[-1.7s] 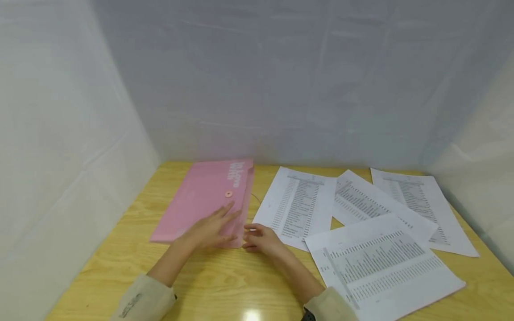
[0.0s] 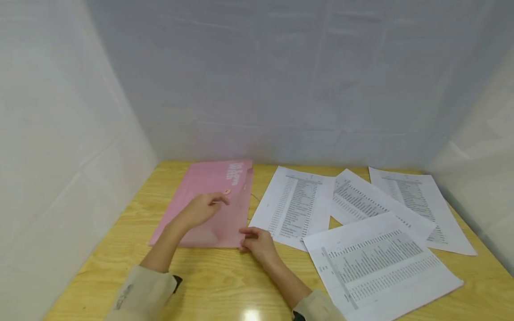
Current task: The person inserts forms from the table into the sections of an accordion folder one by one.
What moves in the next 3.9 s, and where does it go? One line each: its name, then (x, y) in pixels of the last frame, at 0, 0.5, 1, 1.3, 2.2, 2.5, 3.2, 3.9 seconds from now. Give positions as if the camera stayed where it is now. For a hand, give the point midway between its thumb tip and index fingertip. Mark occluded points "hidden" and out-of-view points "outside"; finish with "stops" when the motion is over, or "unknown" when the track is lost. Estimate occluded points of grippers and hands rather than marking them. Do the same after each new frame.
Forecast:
left hand: (220, 202) (209, 190) (201, 187) (196, 184) (179, 179) (178, 179) (184, 181) (186, 181)
right hand: (235, 234) (235, 235) (235, 235) (235, 234) (235, 233) (235, 233) (236, 231) (246, 225)

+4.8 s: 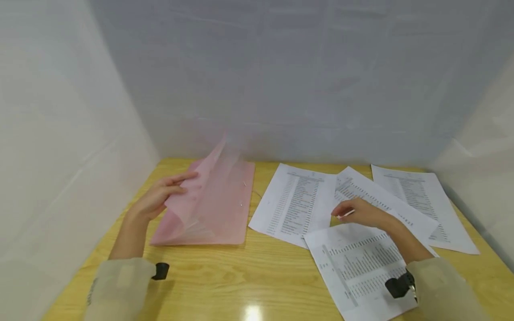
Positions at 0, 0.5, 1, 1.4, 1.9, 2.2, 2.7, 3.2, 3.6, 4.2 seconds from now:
white printed paper form: (379, 260) (379, 260) (379, 259) (376, 256) (360, 244) (349, 233) (342, 222) (341, 223) (339, 223) (337, 219)
right hand: (326, 215) (338, 226) (339, 224) (343, 218) (345, 206) (348, 204) (352, 207) stops

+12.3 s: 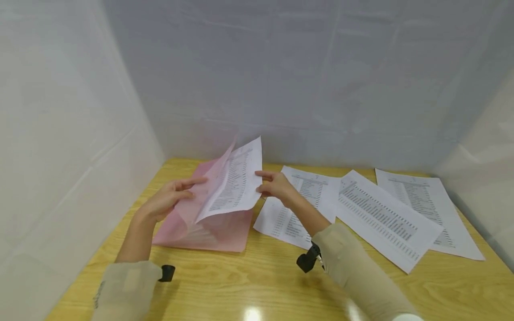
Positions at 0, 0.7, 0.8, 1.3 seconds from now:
white printed paper form: (232, 182) (229, 184) (228, 184) (222, 187)
right hand: (249, 181) (241, 183) (240, 183) (229, 184)

